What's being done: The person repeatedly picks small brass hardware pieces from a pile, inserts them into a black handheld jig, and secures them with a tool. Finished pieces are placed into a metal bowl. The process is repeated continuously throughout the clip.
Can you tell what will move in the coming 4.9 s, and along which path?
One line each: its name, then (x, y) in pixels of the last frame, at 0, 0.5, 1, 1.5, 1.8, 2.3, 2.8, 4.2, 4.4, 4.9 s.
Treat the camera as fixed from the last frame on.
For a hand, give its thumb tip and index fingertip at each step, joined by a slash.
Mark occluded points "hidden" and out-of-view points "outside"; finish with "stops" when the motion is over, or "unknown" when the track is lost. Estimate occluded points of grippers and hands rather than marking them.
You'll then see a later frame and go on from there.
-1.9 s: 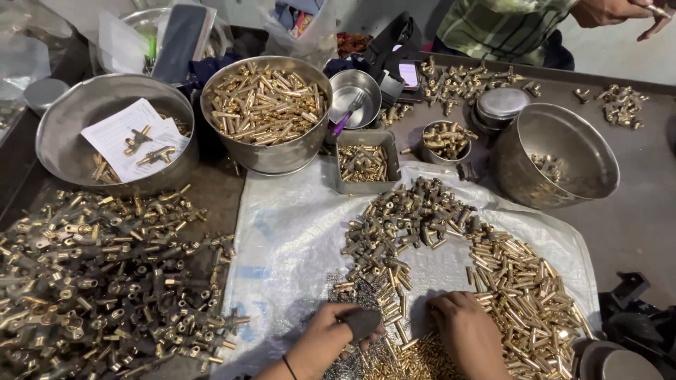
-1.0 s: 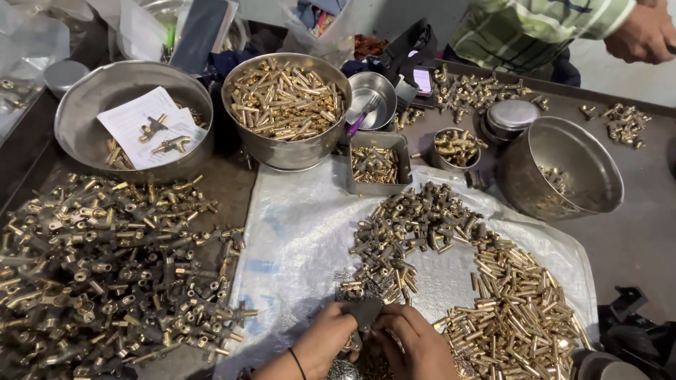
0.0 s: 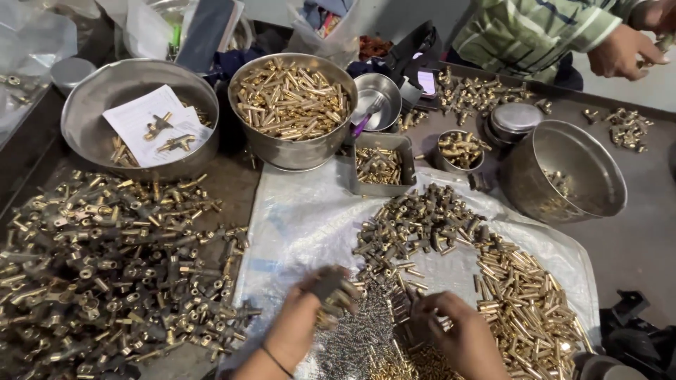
bunch of dark brass valve bodies: hidden (85, 221) (371, 329) (376, 326) (374, 324) (364, 316) (369, 311) (376, 340) (373, 338) (374, 324)
left hand: (335, 278)/(350, 276) (92, 250)/(81, 208) (385, 341)/(394, 335) (383, 335)/(391, 324) (379, 336)/(391, 319) (363, 331)/(380, 316) (370, 322)/(383, 310) (378, 356)/(389, 337) (382, 355)/(387, 339) (371, 346)/(397, 326)
right hand: (424, 315)/(423, 306) (416, 335)/(412, 317) (421, 333)/(423, 318) (418, 331)/(418, 317) (408, 333)/(405, 311) (389, 337)/(388, 324) (402, 334)/(403, 325) (392, 341)/(397, 334) (391, 343)/(394, 336) (443, 297)/(445, 278)

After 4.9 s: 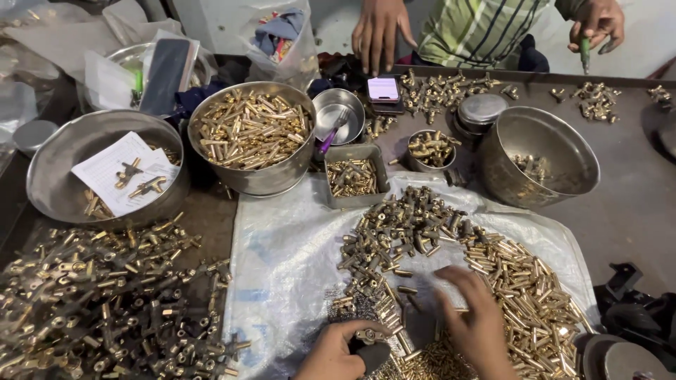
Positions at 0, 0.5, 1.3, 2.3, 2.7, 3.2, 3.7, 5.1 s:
bunch of dark brass valve bodies: (369, 338) (375, 347) (369, 332) (361, 344) (362, 347) (362, 351) (363, 358) (347, 322)
left hand: (367, 362)/(391, 338) (389, 364)/(401, 352) (373, 351)/(382, 330) (367, 324)/(374, 340) (370, 324)/(375, 346) (360, 318)/(374, 334) (369, 325)/(382, 342) (366, 329)/(371, 307)
right hand: (433, 301)/(433, 282) (458, 290)/(461, 281) (406, 333)/(402, 323) (403, 353)/(395, 336) (408, 354)/(399, 335) (381, 352)/(382, 340) (384, 353)/(384, 338) (395, 327)/(388, 302)

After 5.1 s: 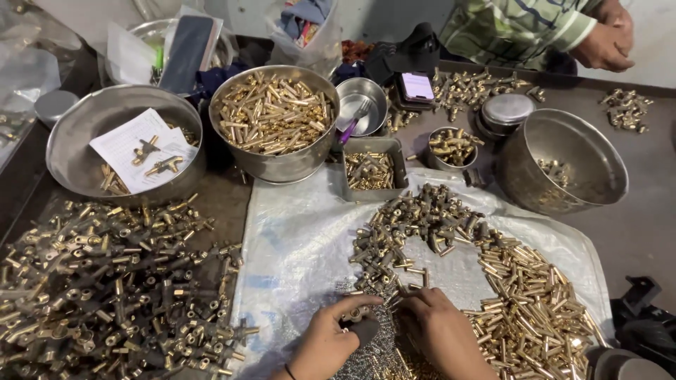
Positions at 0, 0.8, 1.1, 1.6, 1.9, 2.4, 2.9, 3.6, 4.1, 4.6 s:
bunch of dark brass valve bodies: (357, 316) (367, 331) (369, 334) (371, 337) (374, 336) (378, 343) (359, 342) (354, 335) (353, 339) hidden
left hand: (376, 324)/(382, 302) (376, 346)/(379, 329) (364, 351)/(376, 326) (363, 360)/(391, 339) (367, 353)/(377, 329) (366, 363)/(386, 346) (372, 317)/(378, 344) (356, 294)/(369, 337) (350, 323)/(357, 310) (349, 320)/(356, 318)
right hand: (404, 324)/(399, 298) (384, 330)/(380, 319) (385, 335)/(379, 324) (424, 286)/(427, 272) (391, 320)/(389, 313) (396, 336)/(396, 327) (415, 353)/(403, 333) (400, 342)/(402, 327) (374, 341)/(375, 328) (382, 332)/(377, 334)

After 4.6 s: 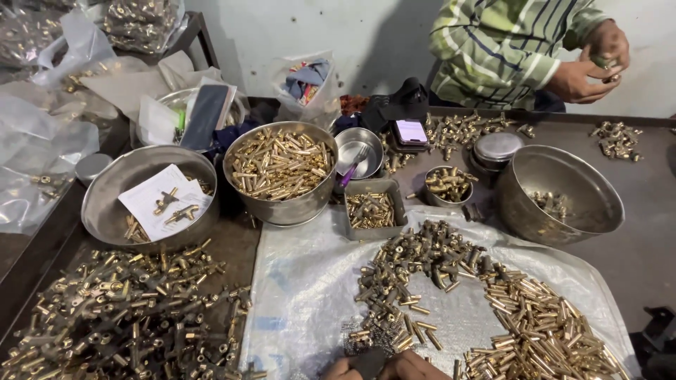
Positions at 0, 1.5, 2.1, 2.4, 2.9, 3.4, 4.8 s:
bunch of dark brass valve bodies: hidden (389, 374) (380, 379) (380, 375) (388, 373) (387, 375) outside
left hand: (362, 369)/(369, 367) outside/(406, 356) outside/(392, 372) outside/(391, 361) outside/(401, 374) outside/(394, 372) (378, 346)/(392, 379)
right hand: (392, 378)/outside (420, 357)/(415, 340) (397, 378)/(401, 368) outside/(397, 373) (432, 325)/(439, 307) (416, 358)/(410, 350) (472, 360)/(477, 346)

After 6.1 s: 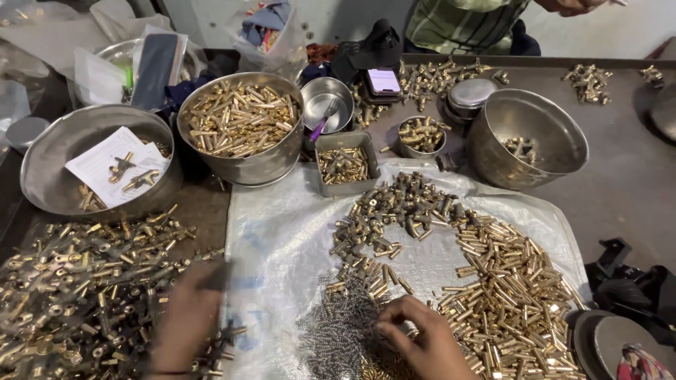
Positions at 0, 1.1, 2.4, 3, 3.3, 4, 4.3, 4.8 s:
bunch of dark brass valve bodies: hidden (338, 287) (364, 332) (368, 330) (365, 325) (371, 324) (366, 322) (363, 318)
left hand: (218, 297)/(222, 269) (346, 296)/(349, 278) (369, 347)/(376, 333) (376, 346)/(387, 331) (380, 339)/(383, 329) (381, 338)/(386, 325) (377, 338)/(384, 325) (374, 335)/(374, 316)
right hand: (381, 330)/(383, 323) (395, 270)/(395, 260) (370, 324)/(372, 318) (459, 276)/(455, 249) (470, 276)/(461, 263) (470, 261)/(474, 248) (452, 263)/(453, 252) (384, 308)/(379, 293)

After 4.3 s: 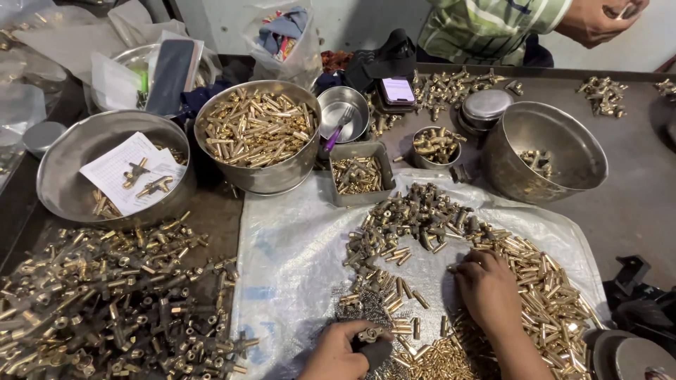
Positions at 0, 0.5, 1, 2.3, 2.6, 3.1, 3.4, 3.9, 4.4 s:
bunch of dark brass valve bodies: (372, 336) (369, 332) (368, 341) (346, 336) (351, 343) (353, 351) (349, 344) (351, 313) (360, 328)
left hand: (383, 353)/(390, 339) (380, 350)/(380, 330) (374, 360)/(386, 340) (339, 306)/(352, 322) (349, 308)/(362, 328) (356, 319)/(368, 340) (358, 321)/(361, 341) (356, 334)/(364, 310) (378, 340)/(380, 325)
right hand: (459, 276)/(460, 265) (390, 322)/(385, 307) (386, 338)/(374, 327) (364, 340)/(359, 323) (370, 345)/(366, 329) (372, 350)/(375, 338) (383, 289)/(383, 275) (407, 274)/(402, 262) (419, 322)/(412, 302)

